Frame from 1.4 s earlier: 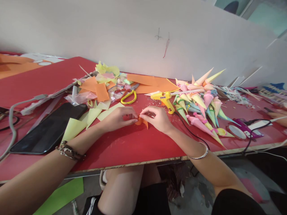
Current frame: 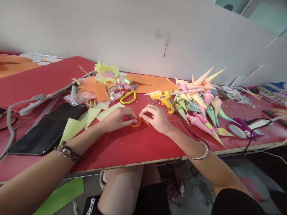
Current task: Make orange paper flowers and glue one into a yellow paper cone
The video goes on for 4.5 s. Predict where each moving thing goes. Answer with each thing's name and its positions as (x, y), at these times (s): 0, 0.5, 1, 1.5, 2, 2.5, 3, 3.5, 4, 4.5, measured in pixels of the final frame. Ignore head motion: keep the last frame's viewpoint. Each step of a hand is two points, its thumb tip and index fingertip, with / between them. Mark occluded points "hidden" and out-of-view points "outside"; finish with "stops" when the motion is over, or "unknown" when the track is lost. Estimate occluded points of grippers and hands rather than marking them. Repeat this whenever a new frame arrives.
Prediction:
orange paper flower: (140, 122) (140, 122) (139, 122) (139, 122) (139, 123) (139, 123) (131, 121) stops
left hand: (137, 121)/(137, 121) (137, 121)/(136, 122) (136, 119)/(136, 119) (136, 118)/(138, 118) (136, 119)/(140, 119) (138, 130)/(143, 107) (138, 126)/(139, 124) (136, 121)/(139, 120) (136, 122)/(134, 123) (135, 122)/(134, 124)
right hand: (140, 115)/(142, 118) (140, 115)/(142, 118) (141, 115)/(141, 117) (141, 115)/(139, 117) (140, 116)/(141, 119) (141, 115)/(143, 119) (138, 122)/(134, 119) (139, 118)/(141, 117) (136, 124)/(132, 124) (136, 124)/(135, 125)

